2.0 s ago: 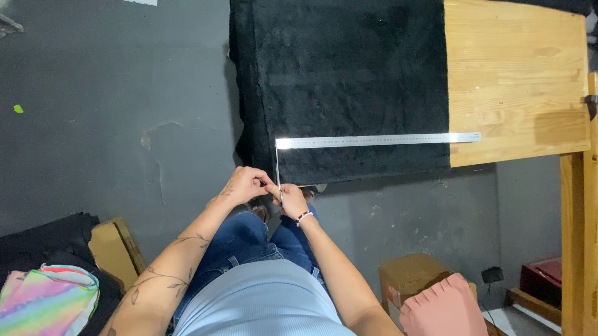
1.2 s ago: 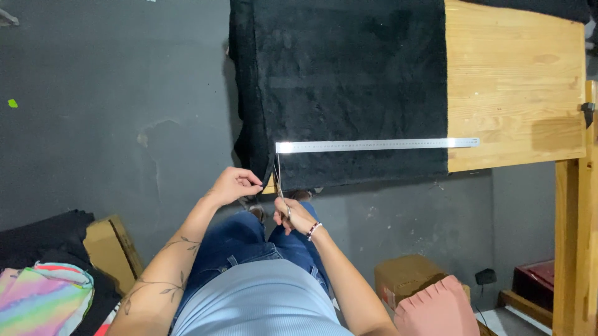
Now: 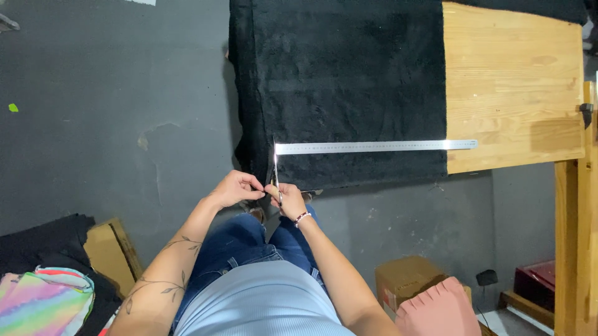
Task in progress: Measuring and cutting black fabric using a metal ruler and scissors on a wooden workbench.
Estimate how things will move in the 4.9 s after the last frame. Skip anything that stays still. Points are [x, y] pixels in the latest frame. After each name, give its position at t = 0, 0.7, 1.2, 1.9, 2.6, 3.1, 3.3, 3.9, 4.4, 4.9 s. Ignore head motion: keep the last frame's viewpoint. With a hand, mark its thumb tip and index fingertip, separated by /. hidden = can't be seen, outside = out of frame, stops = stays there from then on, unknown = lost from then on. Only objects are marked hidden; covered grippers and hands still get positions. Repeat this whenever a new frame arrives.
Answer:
metal scissors: [277, 175] [276, 171] [313, 191] [477, 158] [488, 123] [481, 111] [481, 110] [481, 110] [505, 133] [361, 113]
flat metal ruler: [377, 147] [377, 147] [377, 147] [387, 147] [394, 118] [389, 113] [391, 112] [388, 114] [373, 115] [373, 115]
black plush fabric: [342, 97] [342, 97] [344, 95] [344, 84] stops
left hand: [263, 197]/[263, 190] [262, 199]/[264, 191] [249, 173]/[251, 163] [305, 156]/[309, 144] [304, 132]/[304, 120] [298, 123]/[301, 112] [297, 123]/[300, 111] [299, 121]/[302, 111] [273, 136]/[272, 122] [270, 159]/[267, 136]
right hand: [261, 185]/[274, 202] [261, 181]/[272, 198] [315, 207]/[317, 220] [460, 153]/[462, 161] [468, 111]/[475, 122] [457, 109]/[460, 119] [459, 108]/[464, 119] [458, 109]/[462, 120] [486, 123]/[480, 139] [337, 136]/[342, 137]

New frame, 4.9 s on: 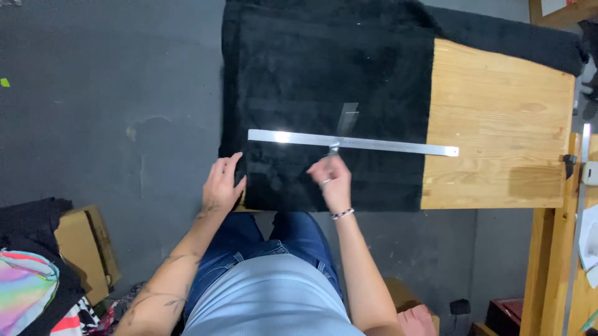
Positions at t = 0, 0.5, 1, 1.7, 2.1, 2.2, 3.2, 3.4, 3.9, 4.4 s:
metal scissors: [336, 146] [249, 207] [247, 188] [248, 187] [247, 182] [248, 182] [246, 175] stops
left hand: [242, 178]/[241, 156] [232, 179]/[233, 162] [231, 179]/[241, 166] [234, 179]/[242, 168] [233, 178]/[241, 168] [234, 178]/[241, 167] [228, 179]/[231, 162] [230, 179]/[232, 163] stops
right hand: [310, 165]/[315, 167] [243, 217]/[247, 233] [235, 191]/[240, 210] [232, 191]/[241, 208] [232, 186]/[242, 202] [231, 188]/[241, 204] [233, 175]/[237, 198] [230, 179]/[237, 197] [234, 173]/[241, 193] [229, 175]/[238, 191]

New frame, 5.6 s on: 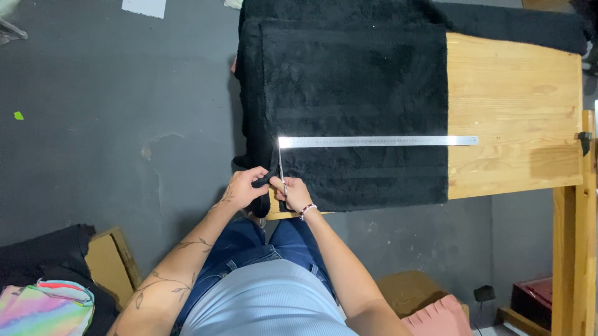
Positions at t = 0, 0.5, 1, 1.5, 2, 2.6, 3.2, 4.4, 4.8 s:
metal scissors: [282, 173] [281, 164] [283, 167] [350, 183] [406, 143] [496, 153] [501, 127] [477, 109] [478, 107]
flat metal ruler: [378, 141] [378, 141] [378, 141] [378, 141] [378, 141] [383, 142] [391, 130] [383, 114] [383, 113]
black plush fabric: [347, 117] [346, 116] [346, 116] [350, 118] [364, 111] stops
left hand: [270, 187]/[267, 173] [270, 188]/[267, 176] [271, 184]/[268, 174] [253, 169]/[255, 165] [284, 153]/[279, 143] [297, 148]/[301, 136] [301, 140]/[304, 127] [297, 120]/[301, 106] [300, 119]/[303, 104]
right hand: [268, 179]/[279, 194] [268, 171]/[278, 186] [275, 170]/[277, 196] [358, 193]/[329, 210] [396, 152]/[387, 164] [484, 143]/[480, 154] [478, 120]/[484, 131] [459, 109]/[464, 119] [459, 110]/[464, 119]

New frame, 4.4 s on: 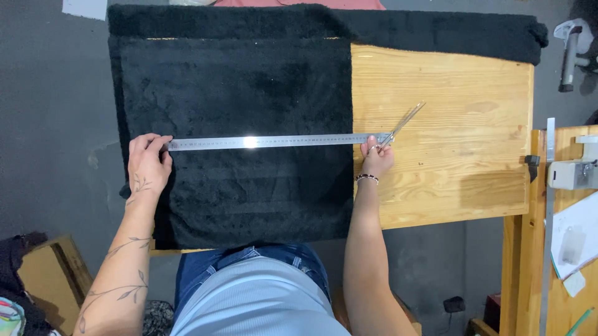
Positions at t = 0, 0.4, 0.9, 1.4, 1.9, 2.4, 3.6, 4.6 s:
metal scissors: [392, 135] [391, 133] [394, 171] [189, 193] [149, 232] [139, 207] [141, 194] [137, 180]
black plush fabric: [239, 140] [239, 140] [239, 140] [235, 146] [243, 144] [230, 147] [231, 146] [227, 147]
left hand: [166, 155]/[169, 139] [167, 154]/[167, 138] [136, 183]/[133, 174] [143, 198]/[133, 174] [141, 193]/[142, 181] [133, 191]/[133, 183] [141, 193]/[141, 183] [139, 192]/[140, 181]
right hand: [372, 134]/[378, 145] [372, 135]/[377, 145] [386, 156]/[366, 169] [178, 212]/[190, 229] [130, 241]/[152, 257] [122, 212]/[138, 232] [125, 196]/[137, 217] [117, 184]/[136, 203]

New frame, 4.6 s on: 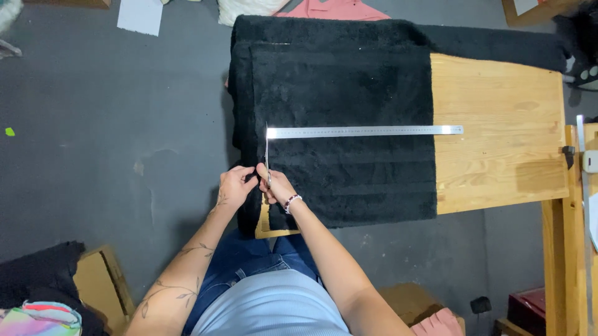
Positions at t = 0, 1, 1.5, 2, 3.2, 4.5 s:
metal scissors: [267, 161] [268, 152] [268, 154] [268, 149] [344, 165] [471, 135]
flat metal ruler: [365, 132] [365, 132] [365, 132] [365, 132] [365, 132] [349, 139]
left hand: [256, 176]/[255, 167] [256, 178]/[254, 169] [255, 178]/[254, 169] [256, 178]/[254, 168] [257, 180]/[233, 173] [284, 221]/[267, 220]
right hand: [255, 164]/[261, 184] [255, 154]/[262, 174] [255, 161]/[263, 177] [254, 154]/[264, 172] [333, 171]/[329, 185] [454, 122]/[454, 133]

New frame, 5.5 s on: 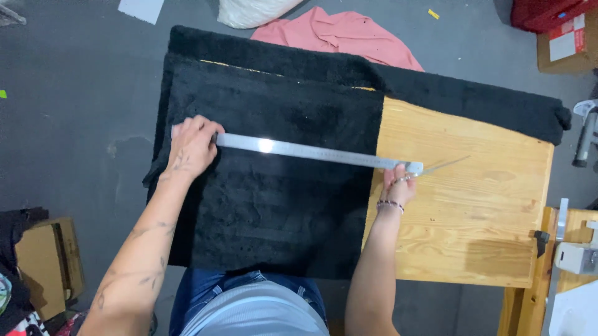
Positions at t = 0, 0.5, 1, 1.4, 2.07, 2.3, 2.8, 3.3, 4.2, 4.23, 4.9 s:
metal scissors: [420, 172] [415, 160] [412, 156] [416, 156] [262, 175] [173, 207] [169, 184] [164, 168] [166, 159] stops
flat metal ruler: [304, 151] [307, 144] [305, 142] [297, 136] stops
black plush fabric: [271, 168] [271, 168] [271, 168] [271, 168] [267, 171] [260, 168] stops
left hand: [212, 147]/[220, 134] [214, 135]/[222, 124] [211, 135]/[219, 119] [171, 153]/[169, 135] [170, 173]/[158, 151] [163, 176]/[154, 152] [159, 179]/[157, 167] [165, 176]/[163, 172] [158, 178]/[160, 173] stops
right hand: [401, 162]/[404, 169] [394, 154]/[396, 163] [391, 153]/[394, 164] [397, 151]/[399, 160] [248, 190]/[240, 201] [162, 214]/[166, 232] [152, 189]/[158, 209] [147, 172]/[153, 190] [149, 161]/[156, 181] [149, 161]/[157, 181] [152, 166]/[156, 184]

